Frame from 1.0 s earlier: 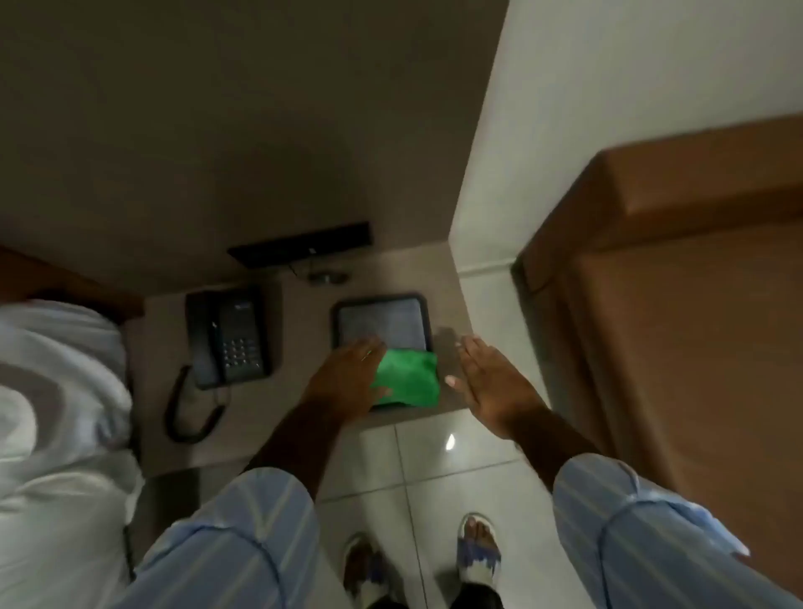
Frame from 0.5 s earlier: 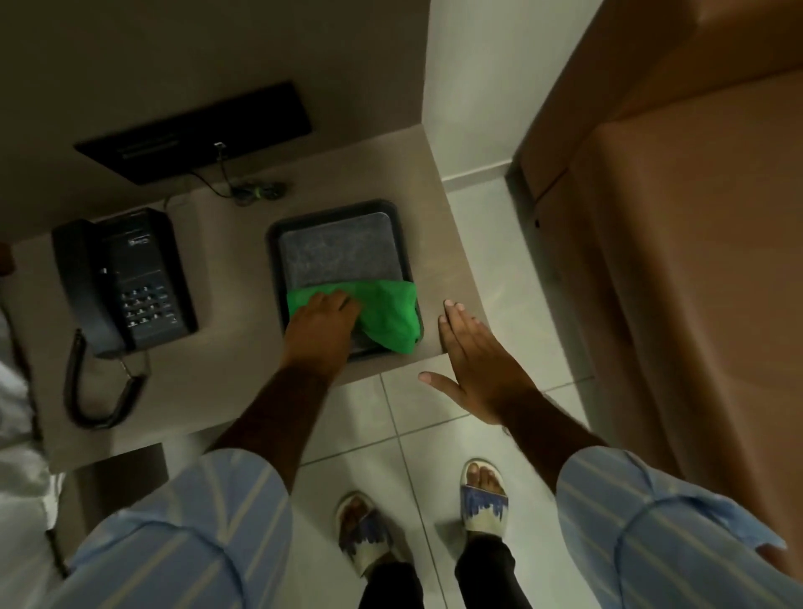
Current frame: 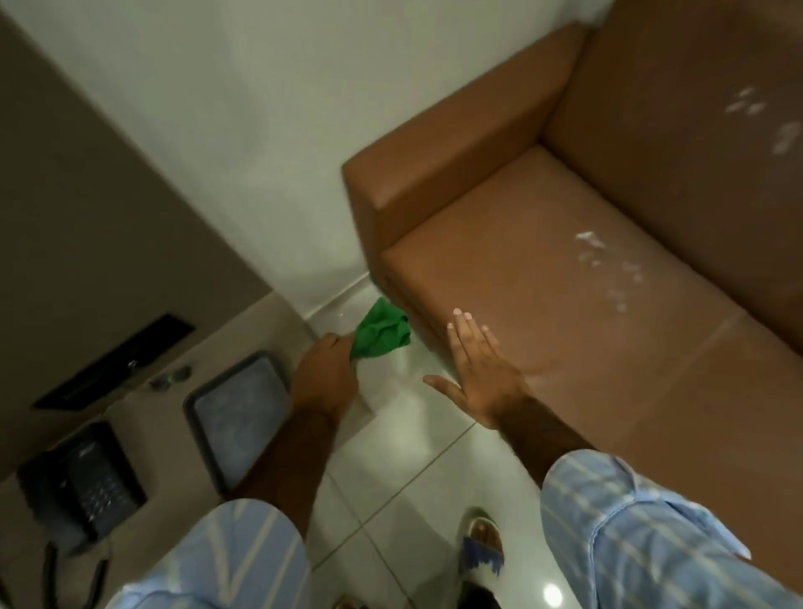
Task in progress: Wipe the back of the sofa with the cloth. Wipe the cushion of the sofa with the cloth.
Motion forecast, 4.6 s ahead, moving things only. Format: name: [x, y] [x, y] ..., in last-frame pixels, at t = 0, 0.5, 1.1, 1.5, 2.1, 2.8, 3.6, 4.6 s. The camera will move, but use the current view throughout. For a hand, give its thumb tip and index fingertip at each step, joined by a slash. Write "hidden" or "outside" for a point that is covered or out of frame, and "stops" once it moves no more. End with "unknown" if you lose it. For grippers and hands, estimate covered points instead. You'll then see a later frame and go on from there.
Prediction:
green cloth: [376, 333] [702, 217] [720, 76] outside [788, 227] [581, 222] [633, 299] [575, 215]
left hand: [348, 358]/[354, 343] [677, 226]/[668, 219] [716, 94]/[708, 73] outside [783, 230]/[783, 231] [581, 248]/[582, 224] [625, 308]/[630, 305] [572, 231]/[574, 223]
right hand: [426, 375]/[452, 320] outside outside outside outside [668, 346]/[699, 338] [674, 350]/[704, 338] [673, 349]/[705, 339]

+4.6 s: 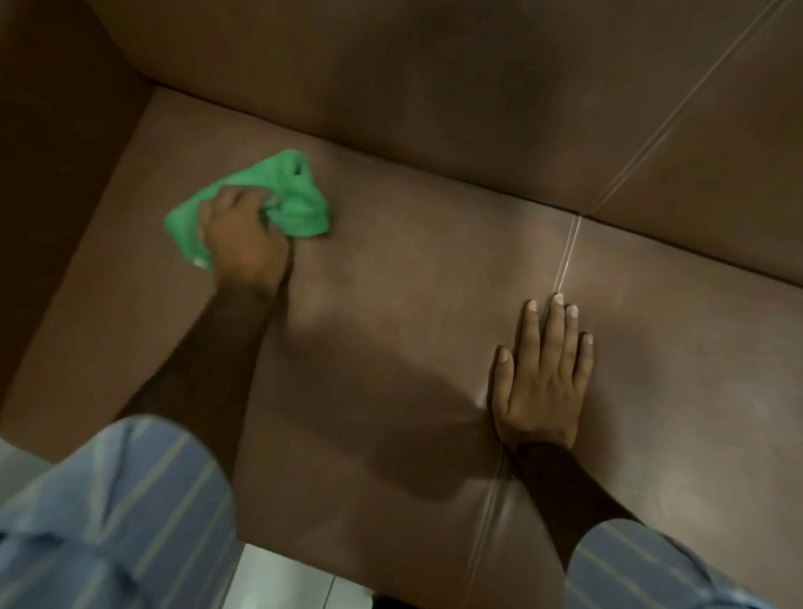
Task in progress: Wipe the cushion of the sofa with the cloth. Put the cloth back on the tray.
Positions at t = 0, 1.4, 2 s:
green cloth: [255, 201] outside outside
left hand: [267, 233]/[272, 210] outside outside
right hand: [510, 346]/[547, 302] [177, 575]/[223, 483] outside

